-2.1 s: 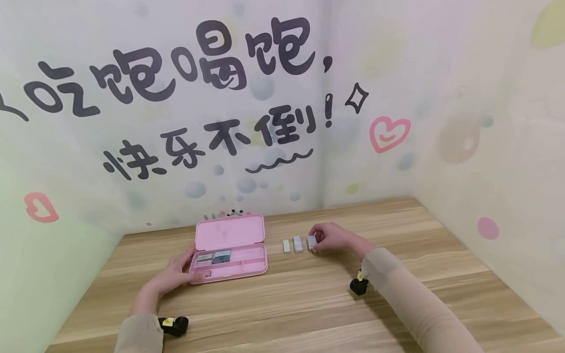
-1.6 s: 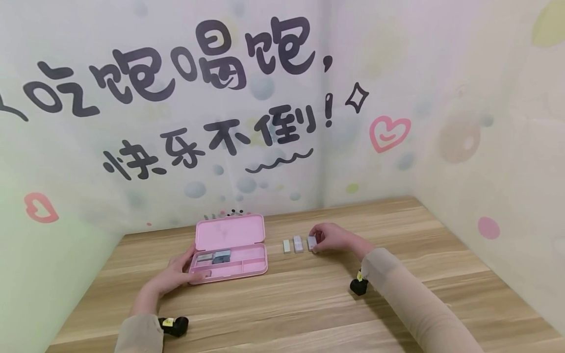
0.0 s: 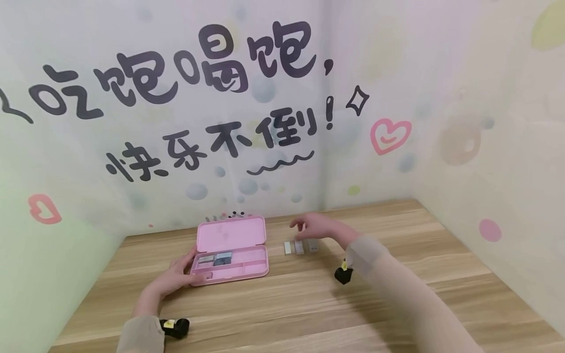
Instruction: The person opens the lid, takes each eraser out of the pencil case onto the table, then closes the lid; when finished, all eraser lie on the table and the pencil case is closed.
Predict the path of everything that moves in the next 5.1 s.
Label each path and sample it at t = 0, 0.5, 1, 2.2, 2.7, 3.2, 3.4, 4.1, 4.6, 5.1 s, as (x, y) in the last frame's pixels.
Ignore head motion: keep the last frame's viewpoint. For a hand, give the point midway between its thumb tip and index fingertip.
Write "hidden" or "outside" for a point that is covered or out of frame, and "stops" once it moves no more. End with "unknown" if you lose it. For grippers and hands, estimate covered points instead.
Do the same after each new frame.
pink eraser: (206, 265) (206, 265) (206, 265) (204, 267) (204, 268) (205, 266) (206, 262) (239, 245) (266, 236) (295, 233)
right hand: (292, 234) (253, 246) (224, 259) (201, 274) (203, 275) (202, 273) (204, 268) (238, 245) (265, 236) (295, 234)

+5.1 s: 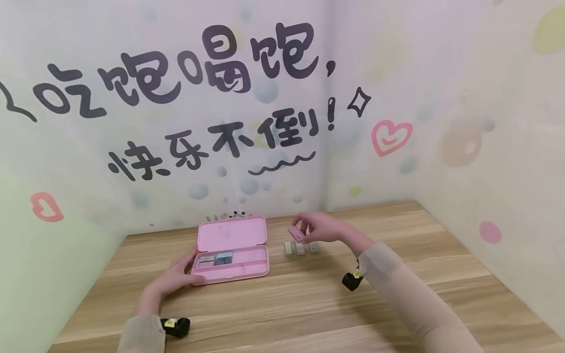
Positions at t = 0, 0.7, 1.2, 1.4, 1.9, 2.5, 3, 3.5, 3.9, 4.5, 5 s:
pink eraser: (297, 233) (328, 234) (329, 240) (328, 241) stops
right hand: (296, 234) (327, 236) (328, 241) (328, 241) (327, 242) (326, 243) (323, 235) (274, 233) (238, 243) (227, 252) (225, 254)

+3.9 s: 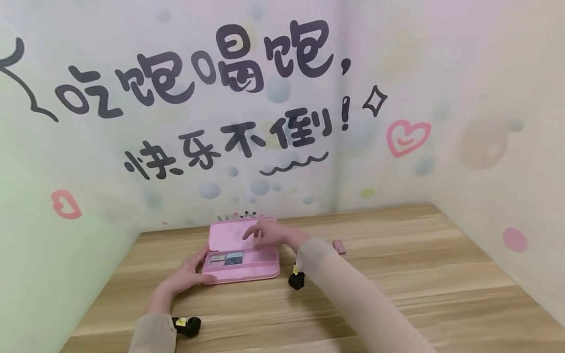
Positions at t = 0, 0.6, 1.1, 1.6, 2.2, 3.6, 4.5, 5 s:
light blue eraser: (235, 255) (235, 255) (234, 254) (234, 255) (236, 253) (284, 232) (307, 235) (307, 246)
right hand: (249, 243) (237, 252) (236, 254) (236, 252) (236, 250) (282, 231) (305, 235) (306, 247)

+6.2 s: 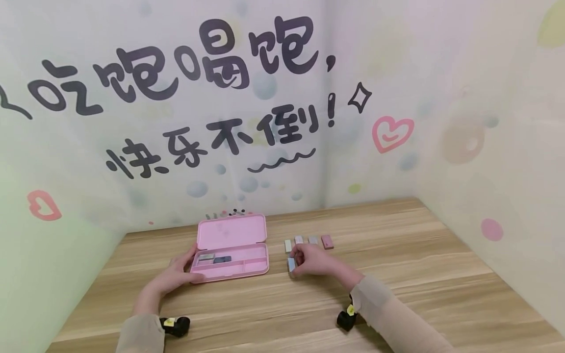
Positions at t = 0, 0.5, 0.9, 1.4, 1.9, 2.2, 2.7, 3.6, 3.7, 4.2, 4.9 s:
dark blue eraser: (222, 259) (222, 259) (222, 259) (222, 259) (222, 259) (222, 259) (222, 259) (223, 259) (223, 259) (225, 257) (237, 234)
right hand: (291, 267) (290, 268) (289, 264) (264, 247) (236, 246) (229, 250) (223, 253) (221, 257) (221, 258) (225, 256) (237, 236)

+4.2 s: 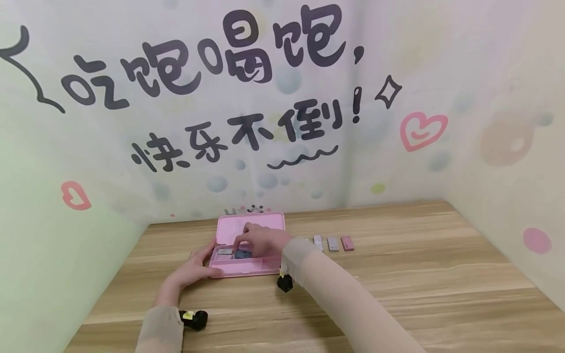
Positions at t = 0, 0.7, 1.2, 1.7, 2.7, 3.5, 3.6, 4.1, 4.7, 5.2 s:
dark blue eraser: (243, 254) (255, 232) (271, 229) (290, 233) (319, 258) (322, 265) stops
right hand: (243, 252) (255, 233) (271, 231) (290, 234) (320, 260) (322, 267) stops

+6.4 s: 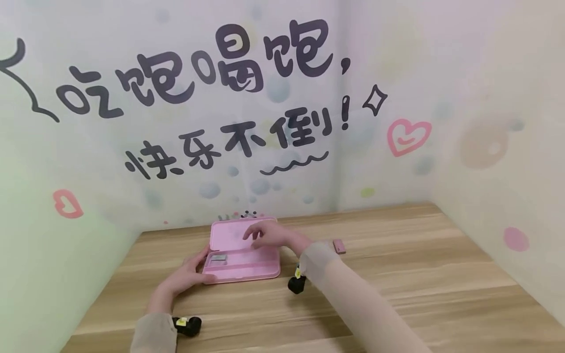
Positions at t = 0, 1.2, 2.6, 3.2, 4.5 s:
gray-white eraser: (219, 258) (219, 258) (222, 256) (231, 243) (291, 235)
right hand: (248, 244) (219, 256) (222, 254) (231, 243) (289, 235)

